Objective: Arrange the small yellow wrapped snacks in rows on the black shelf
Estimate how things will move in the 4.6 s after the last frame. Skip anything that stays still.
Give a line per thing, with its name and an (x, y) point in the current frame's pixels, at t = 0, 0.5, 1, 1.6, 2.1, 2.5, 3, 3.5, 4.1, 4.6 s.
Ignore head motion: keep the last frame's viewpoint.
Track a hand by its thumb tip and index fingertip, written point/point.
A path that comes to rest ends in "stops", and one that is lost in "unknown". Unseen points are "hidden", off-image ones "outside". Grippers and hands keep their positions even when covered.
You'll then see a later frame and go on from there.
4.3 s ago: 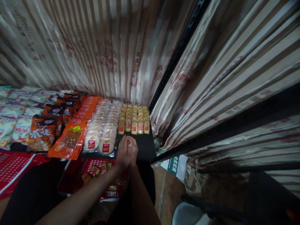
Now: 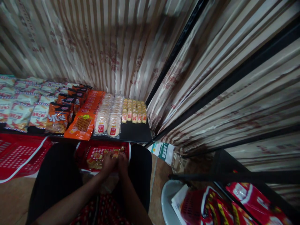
small yellow wrapped snack with red label: (115, 155) (118, 153) (123, 149) (125, 145) (127, 145) (130, 141) (130, 137) (130, 135) (133, 128) (132, 126)
left hand: (114, 157)/(115, 154) (116, 159)/(118, 155) (121, 153)/(122, 147) (123, 148)/(124, 143) (122, 145)/(127, 144) (123, 139)/(128, 135) (126, 131)/(129, 127) (129, 129)/(131, 125) stops
right hand: (119, 155)/(117, 154) (122, 157)/(121, 154) (127, 151)/(127, 149) (131, 146)/(130, 145) (135, 142)/(135, 139) (137, 142)/(134, 139) (134, 141)/(132, 141) (131, 140)/(131, 138) (133, 135)/(133, 132) (132, 131)/(133, 128)

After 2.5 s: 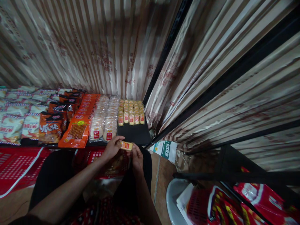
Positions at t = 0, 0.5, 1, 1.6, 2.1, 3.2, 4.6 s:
small yellow wrapped snack with red label: (127, 146) (127, 142) (127, 139) (129, 131) (129, 129) (128, 124) (127, 121)
left hand: (119, 144)/(124, 139) (123, 136)/(125, 131) (125, 133)/(128, 129) (126, 137)/(127, 132) (126, 135)/(128, 131) (126, 130)/(127, 125) (127, 131)/(127, 126)
right hand: (133, 146)/(131, 143) (130, 146)/(129, 146) (128, 145)/(128, 142) (129, 139)/(130, 135) (129, 135)/(130, 131) (129, 129)/(130, 126) (130, 126)/(128, 127)

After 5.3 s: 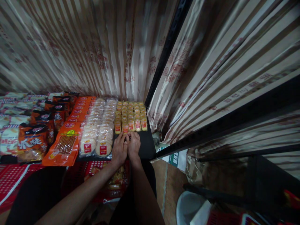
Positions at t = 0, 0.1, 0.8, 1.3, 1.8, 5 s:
left hand: (125, 142)/(126, 135) (125, 142)/(126, 135) (126, 143)/(127, 136) (126, 147)/(127, 140) (123, 159)/(126, 149) unknown
right hand: (129, 135)/(127, 135) (128, 135)/(126, 135) (128, 136)/(126, 135) (129, 138)/(126, 137) (127, 148)/(124, 146) unknown

